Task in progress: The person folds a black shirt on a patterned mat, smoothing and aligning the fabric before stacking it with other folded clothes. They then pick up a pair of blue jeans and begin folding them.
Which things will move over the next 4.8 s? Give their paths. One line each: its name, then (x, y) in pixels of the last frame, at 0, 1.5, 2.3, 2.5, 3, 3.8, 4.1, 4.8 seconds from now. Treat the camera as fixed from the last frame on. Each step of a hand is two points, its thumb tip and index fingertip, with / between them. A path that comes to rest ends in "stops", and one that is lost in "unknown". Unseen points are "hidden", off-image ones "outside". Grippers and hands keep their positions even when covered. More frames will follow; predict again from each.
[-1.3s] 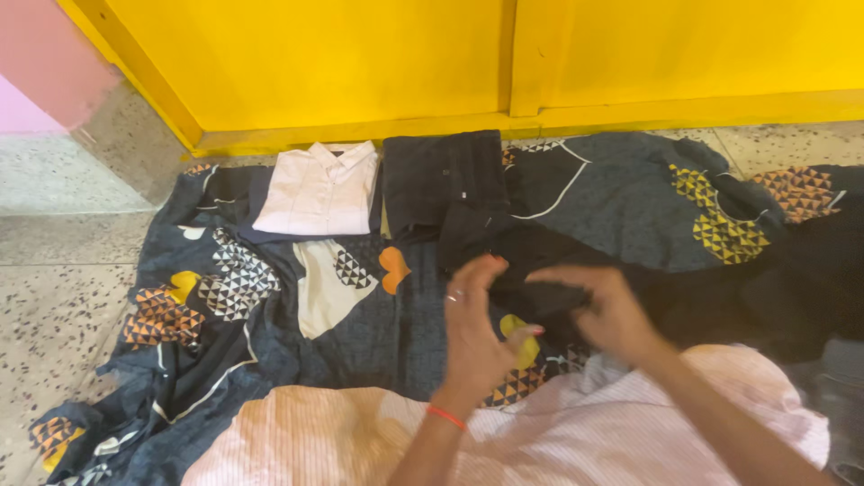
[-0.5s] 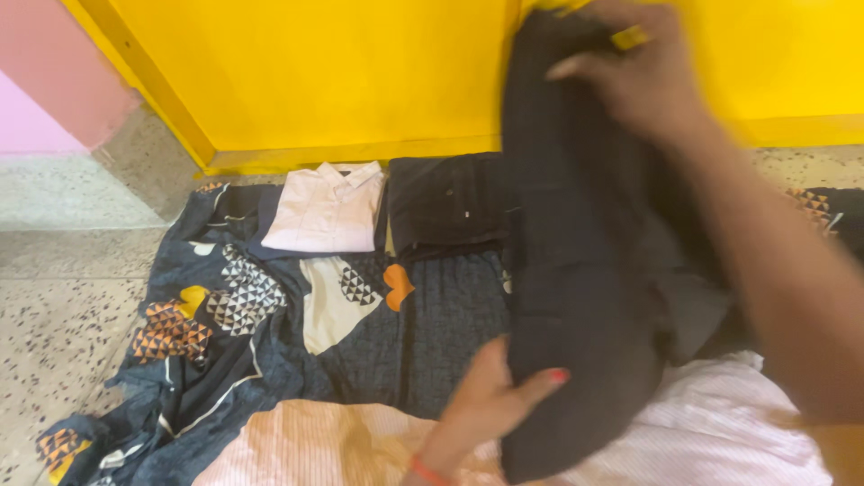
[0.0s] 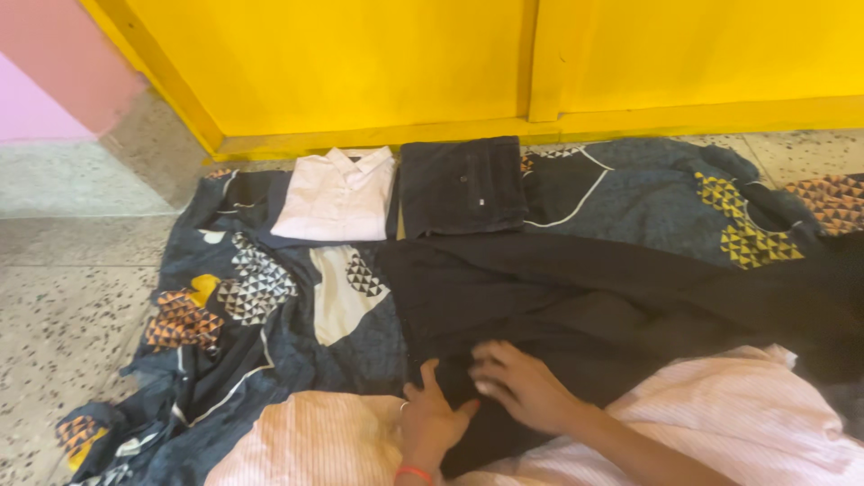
black trousers: (594, 311) (590, 319) (588, 312) (582, 308) (583, 294) (594, 295) stops
left hand: (473, 406)/(429, 362) (483, 382)/(465, 315) (428, 315)/(390, 299) (424, 299)/(402, 304) (399, 261)/(386, 253) (519, 382)/(475, 321) (519, 369)/(472, 320) (503, 385)/(471, 318)
right hand: (484, 390)/(479, 379) (583, 275)/(582, 277) (523, 320)/(515, 299) (506, 338)/(499, 328) (521, 338)/(510, 327) (604, 306)/(605, 298) (583, 398)/(590, 377) (474, 370)/(468, 336)

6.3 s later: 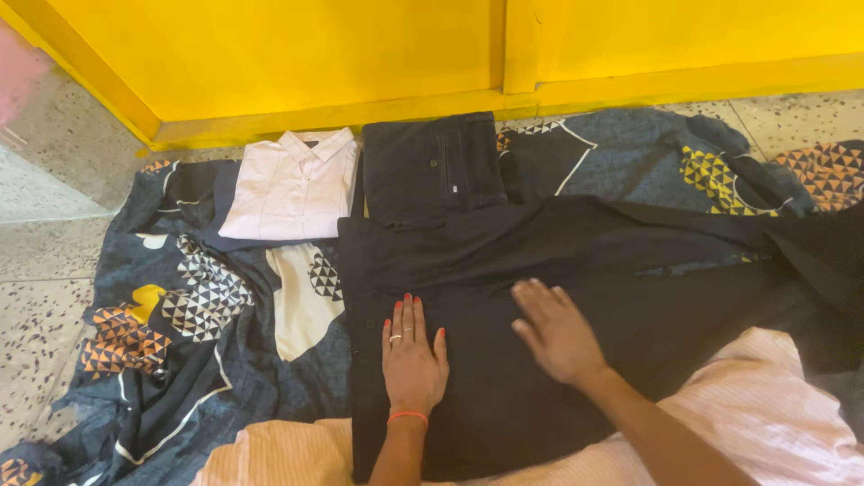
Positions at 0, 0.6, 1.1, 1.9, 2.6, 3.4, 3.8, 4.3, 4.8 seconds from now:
black trousers: (581, 297) (585, 297) (586, 294) (582, 295) (577, 297) (593, 345) (597, 342) (595, 338) (607, 339)
left hand: (438, 329)/(413, 299) (446, 326)/(434, 293) (482, 346)/(454, 322) (406, 293)/(397, 292) (379, 240)/(379, 227) (398, 470)/(412, 446) (393, 457)/(401, 439) (382, 471)/(390, 461) (380, 428)/(397, 410)
right hand: (518, 327)/(516, 292) (526, 333)/(522, 299) (503, 377)/(489, 338) (511, 283)/(516, 253) (505, 244)/(506, 216) (646, 396)/(637, 382) (567, 433)/(551, 405) (573, 426)/(564, 414) (570, 411)/(561, 395)

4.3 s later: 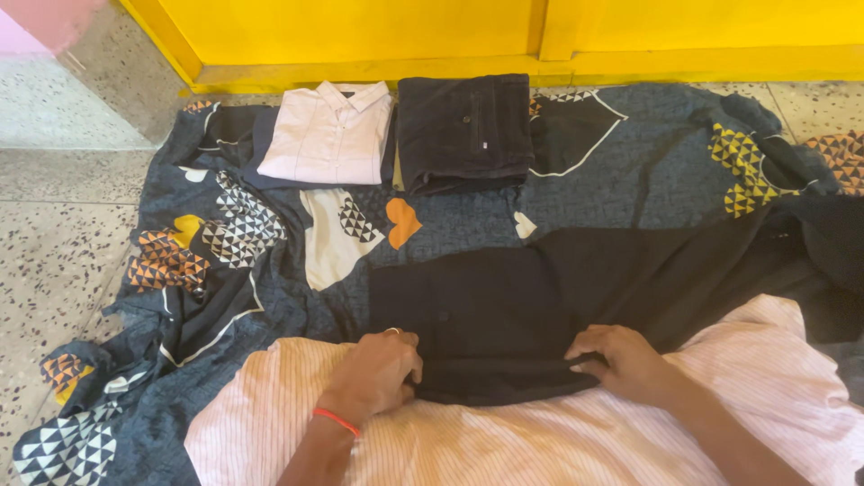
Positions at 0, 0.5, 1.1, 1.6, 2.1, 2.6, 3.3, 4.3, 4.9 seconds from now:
black trousers: (607, 290) (618, 289) (628, 266) (599, 240) (579, 258) (571, 257) (566, 259) (572, 256) (566, 253)
left hand: (401, 391)/(409, 384) (402, 353)/(418, 339) (392, 281)/(412, 273) (346, 304)/(362, 299) (444, 298)/(441, 281) (463, 299)/(440, 264) (469, 299)/(444, 263) (414, 250)/(396, 223) (414, 251)/(395, 221)
right hand: (578, 372)/(571, 361) (576, 356)/(569, 341) (611, 278)/(612, 258) (564, 308)/(551, 297) (503, 315)/(491, 299) (550, 245)/(573, 219) (473, 261)/(480, 228) (524, 249)/(539, 216) (490, 236)/(498, 200)

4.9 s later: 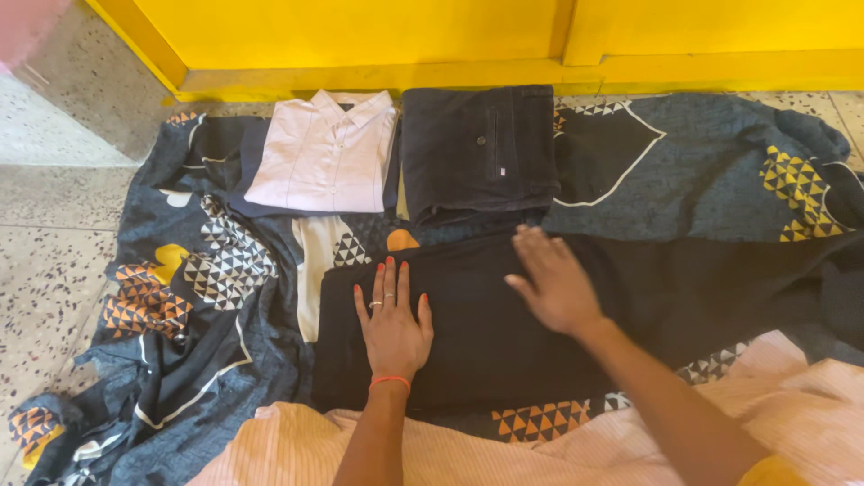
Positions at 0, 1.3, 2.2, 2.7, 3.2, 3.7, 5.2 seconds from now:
left hand: (422, 299)/(401, 264) (465, 322)/(444, 288) (446, 325)/(426, 295) (446, 324)/(427, 292) (445, 324)/(426, 292) (546, 344)/(531, 305) (406, 396)/(446, 340)
right hand: (511, 282)/(519, 239) (561, 304)/(582, 261) (563, 294)/(594, 261) (518, 274)/(533, 231) (489, 345)/(503, 297) (559, 310)/(585, 269) (538, 391)/(515, 360)

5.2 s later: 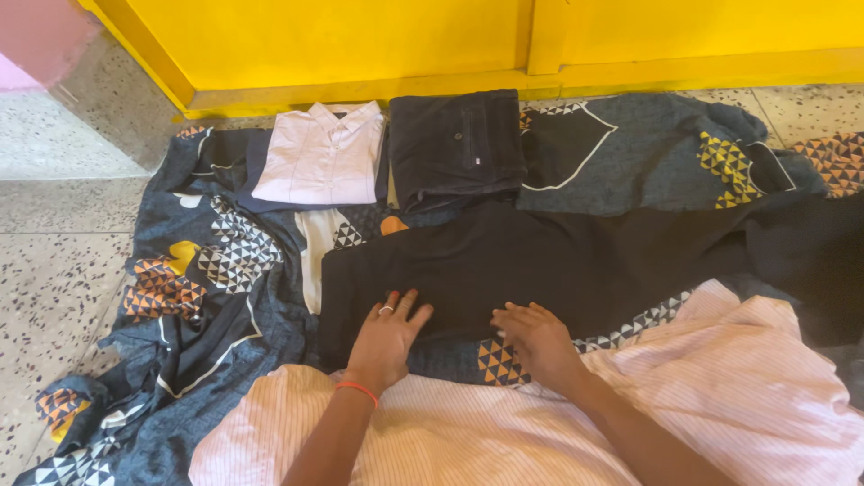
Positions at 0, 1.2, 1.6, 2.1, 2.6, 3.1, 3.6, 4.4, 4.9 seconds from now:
black trousers: (574, 274) (542, 253) (540, 282) (557, 267) (557, 272) (557, 272) (553, 272) (553, 271) (558, 276)
left hand: (397, 357)/(431, 304) (299, 290)/(311, 271) (411, 340)/(423, 331) (518, 331)/(511, 324) (507, 301)/(500, 314) (511, 308)/(501, 319) (493, 296)/(488, 310) (504, 337)/(498, 319) (512, 347)/(508, 335)
right hand: (514, 343)/(493, 317) (525, 315)/(495, 284) (513, 361)/(495, 326) (647, 287)/(629, 263) (634, 280)/(628, 263) (634, 268)/(634, 267) (589, 244)/(581, 220) (670, 255)/(653, 251) (699, 260)/(691, 257)

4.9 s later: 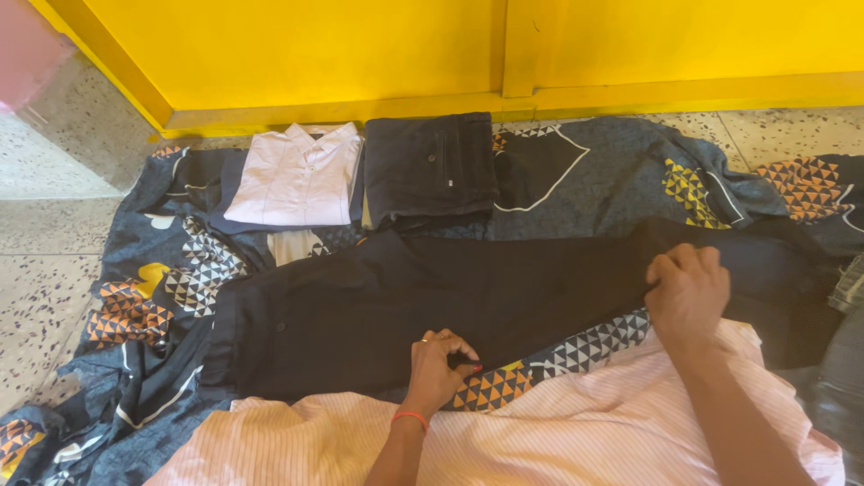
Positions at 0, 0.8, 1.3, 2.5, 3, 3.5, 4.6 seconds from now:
left hand: (475, 368)/(472, 356) (460, 373)/(439, 350) (468, 358)/(423, 309) (435, 254)/(415, 228) (499, 269)/(481, 240) (423, 250)/(402, 228) (536, 283)/(521, 250)
right hand: (654, 281)/(647, 278) (555, 291)/(579, 260) (485, 278)/(505, 243) (436, 296)/(447, 257) (532, 270)/(550, 237) stops

